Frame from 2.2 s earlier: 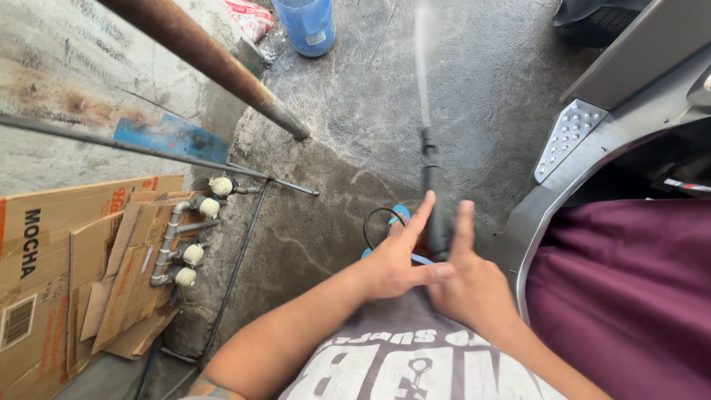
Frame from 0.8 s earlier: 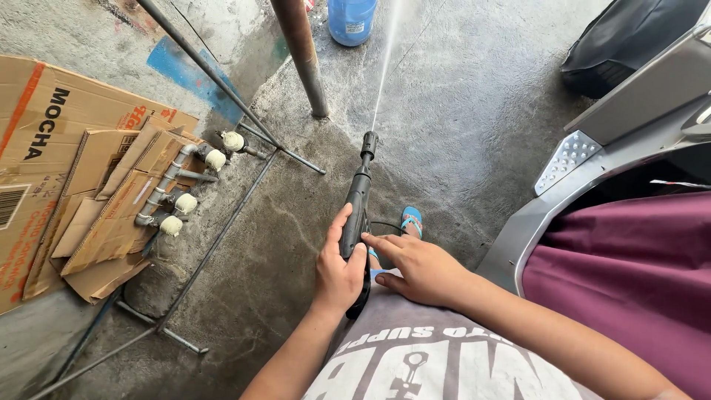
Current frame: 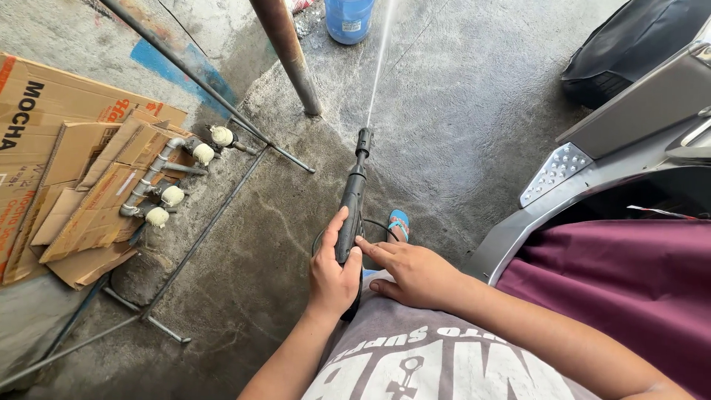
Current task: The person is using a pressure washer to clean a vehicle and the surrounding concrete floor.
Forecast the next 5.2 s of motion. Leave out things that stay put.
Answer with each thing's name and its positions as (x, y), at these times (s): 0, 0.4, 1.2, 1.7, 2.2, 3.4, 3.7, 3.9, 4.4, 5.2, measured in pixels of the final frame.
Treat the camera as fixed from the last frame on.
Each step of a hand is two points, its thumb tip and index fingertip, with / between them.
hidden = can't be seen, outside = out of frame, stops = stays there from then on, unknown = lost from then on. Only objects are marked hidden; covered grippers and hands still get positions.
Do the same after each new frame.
black pressure washer spray gun: (352, 208) (374, 216) (396, 220) (401, 220) (415, 219) (469, 201) (457, 199) (451, 197) (440, 190) (429, 149)
left hand: (355, 248)/(342, 209) (380, 252)/(366, 215) (397, 253)/(389, 212) (402, 254)/(395, 214) (412, 252)/(409, 211) (465, 233)/(468, 192) (454, 232)/(456, 190) (450, 231)/(448, 189) (441, 225)/(436, 184) (431, 179)/(422, 141)
right hand: (374, 289)/(358, 237) (397, 297)/(380, 244) (412, 295)/(398, 245) (414, 295)/(402, 246) (418, 298)/(411, 246) (452, 280)/(458, 226) (448, 280)/(451, 226) (445, 280)/(446, 225) (441, 275)/(442, 214) (595, 182)/(642, 141)

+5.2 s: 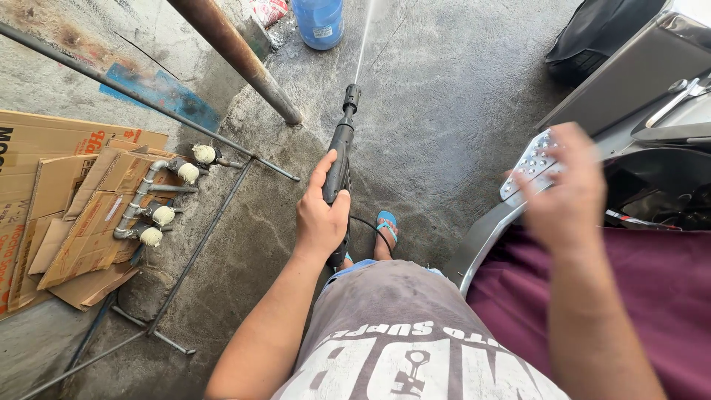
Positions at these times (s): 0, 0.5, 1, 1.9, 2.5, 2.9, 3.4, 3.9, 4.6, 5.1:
black pressure washer spray gun: (338, 162) (376, 141) (427, 128) (528, 85) (555, 43) (522, 55) (477, 54) (456, 44) (454, 41) (464, 37)
left hand: (342, 192)/(331, 154) (380, 168)/(370, 127) (427, 157)/(422, 115) (525, 115)/(531, 73) (558, 71)/(559, 28) (529, 78)/(527, 39) (484, 75)/(478, 37) (461, 67)/(453, 28) (461, 65)/(452, 24) (469, 63)/(461, 22)
right hand: (510, 180)/(547, 135) outside outside outside outside outside outside outside outside outside

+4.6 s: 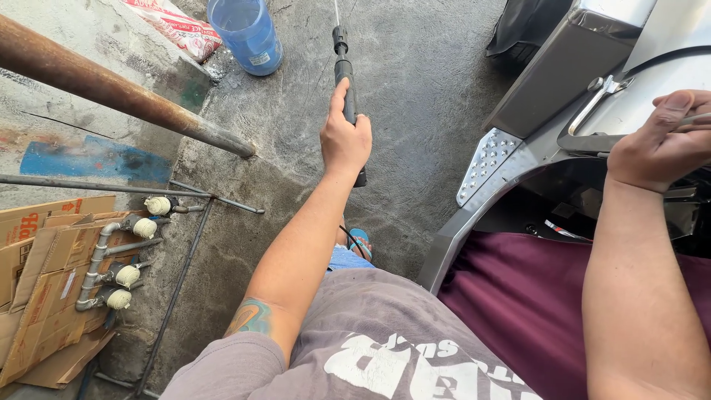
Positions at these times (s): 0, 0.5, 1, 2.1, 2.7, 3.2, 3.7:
black pressure washer spray gun: (347, 97) (355, 92) (364, 96) (392, 101) (410, 103) (453, 86) (460, 72)
left hand: (359, 119)/(342, 80) (366, 117)/(349, 77) (372, 120)/(357, 80) (396, 127)/(386, 86) (413, 130)/(406, 86) (453, 110)/(453, 60) (465, 97)/(460, 44)
right hand: (679, 107)/(660, 115) (676, 107)/(665, 111) (672, 108)/(663, 110) (667, 109)/(685, 108) (659, 113)/(701, 101) (654, 116)/outside (652, 115)/outside

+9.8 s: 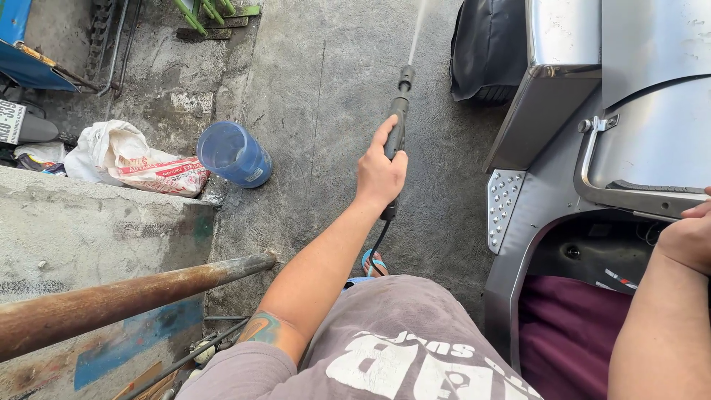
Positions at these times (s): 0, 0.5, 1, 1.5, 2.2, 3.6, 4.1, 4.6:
black pressure washer spray gun: (394, 132) (405, 133) (403, 125) (398, 124) (408, 112) (398, 113) (410, 109) (413, 105)
left hand: (399, 155)/(391, 118) (404, 155)/(401, 116) (404, 145)/(401, 107) (399, 146)/(394, 108) (408, 137)/(404, 97) (401, 136)/(392, 98) (413, 135)/(407, 95) (417, 134)/(410, 92)
right hand: outside/(697, 201) (709, 217)/(688, 218) outside/(695, 208) (710, 218)/(688, 221) outside/(695, 208) outside/(690, 216) outside/(694, 209) outside/(688, 221)

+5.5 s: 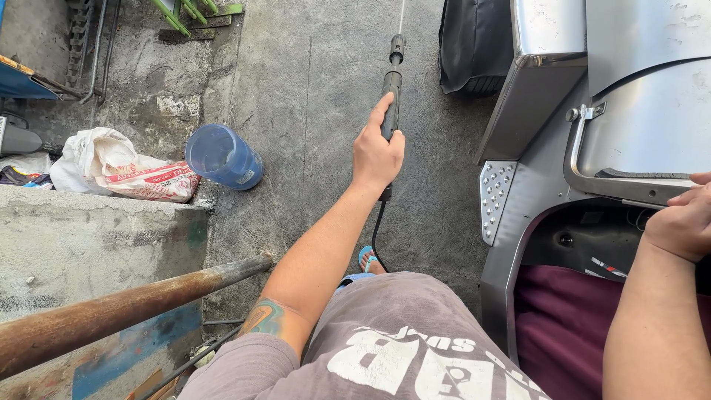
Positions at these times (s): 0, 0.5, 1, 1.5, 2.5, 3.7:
black pressure washer spray gun: (390, 107) (395, 104) (382, 111) (387, 109) (379, 111) (368, 127)
left hand: (395, 135)/(384, 95) (399, 133)/(390, 93) (389, 136)/(377, 99) (392, 135)/(381, 96) (388, 137)/(376, 99) (377, 152)/(364, 116)

